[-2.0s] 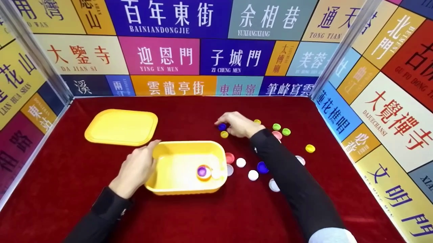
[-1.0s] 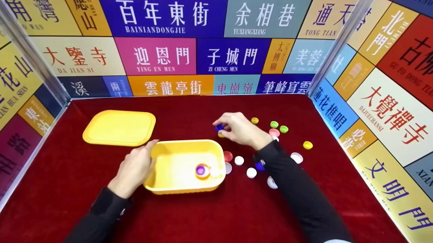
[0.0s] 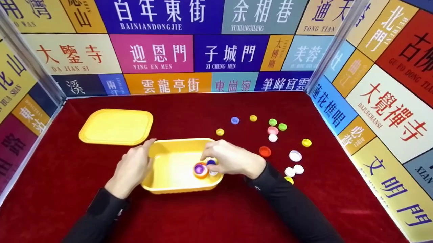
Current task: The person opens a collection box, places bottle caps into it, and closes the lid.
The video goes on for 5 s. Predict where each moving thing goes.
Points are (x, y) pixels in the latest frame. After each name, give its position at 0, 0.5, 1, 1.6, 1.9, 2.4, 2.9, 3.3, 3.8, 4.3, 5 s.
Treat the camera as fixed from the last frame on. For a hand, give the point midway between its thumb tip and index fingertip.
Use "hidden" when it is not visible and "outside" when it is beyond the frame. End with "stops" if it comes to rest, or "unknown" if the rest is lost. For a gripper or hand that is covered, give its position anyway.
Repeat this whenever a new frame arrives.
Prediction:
pink bottle cap: (273, 130) (273, 130) (273, 130) (273, 130) (273, 130) (273, 130) (271, 133) (269, 133) (261, 128) (235, 135) (201, 169)
right hand: (208, 162) (207, 161) (210, 152) (229, 134) (247, 124) (273, 122) (271, 128) (270, 129) (260, 126) (233, 133) (206, 163)

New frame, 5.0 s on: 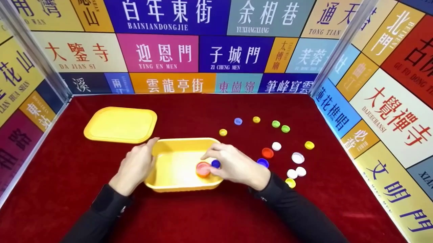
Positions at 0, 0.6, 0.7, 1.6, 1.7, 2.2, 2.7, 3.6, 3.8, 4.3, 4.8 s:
white bottle cap: (277, 146) (277, 146) (277, 146) (277, 146) (277, 146) (277, 146) (275, 144) (251, 138) (239, 142) (215, 163) (214, 161)
right hand: (209, 162) (212, 159) (212, 158) (241, 133) (248, 130) (272, 137) (277, 143) (250, 137) (238, 141) (215, 163) (215, 165)

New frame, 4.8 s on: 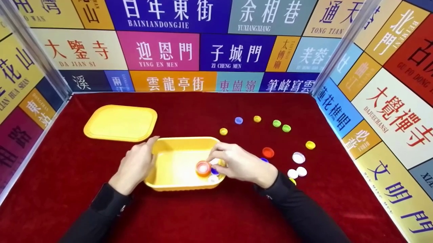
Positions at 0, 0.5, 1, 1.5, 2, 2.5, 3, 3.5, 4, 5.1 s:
light blue bottle cap: (239, 121) (239, 121) (239, 121) (239, 121) (239, 121) (239, 120) (238, 122) (235, 122) (223, 132) (213, 162)
right hand: (215, 164) (217, 158) (220, 151) (228, 136) (239, 117) (238, 119) (238, 121) (235, 121) (222, 132) (213, 163)

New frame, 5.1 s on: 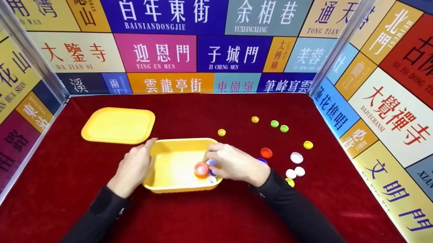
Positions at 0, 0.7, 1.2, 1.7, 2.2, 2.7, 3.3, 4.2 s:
right hand: (212, 164) (214, 158) (215, 149) (224, 135) (240, 119) (253, 114) (256, 119) (251, 123)

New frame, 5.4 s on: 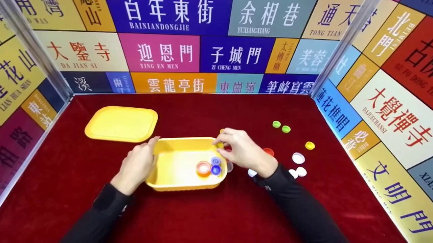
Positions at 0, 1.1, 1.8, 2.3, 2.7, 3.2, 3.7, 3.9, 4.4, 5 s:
yellow bottle cap: (220, 144) (213, 159) stops
green bottle cap: (286, 129) (286, 129) (286, 129) (286, 129) (286, 129) (286, 128) (285, 128) (285, 128) (284, 128) (274, 126)
right hand: (218, 145) (214, 160) (215, 155) (219, 144) (236, 128) (263, 118) (283, 120) (284, 122) (284, 126) (274, 123)

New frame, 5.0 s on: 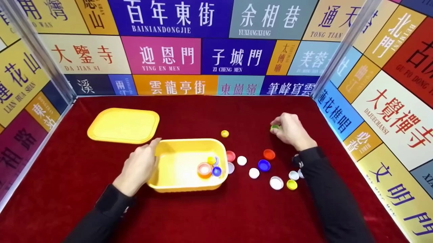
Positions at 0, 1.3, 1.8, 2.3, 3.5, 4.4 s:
green bottle cap: (275, 127) (214, 157) (216, 170) stops
right hand: (275, 124) (213, 157) (214, 156) (218, 148) (268, 124) (274, 130)

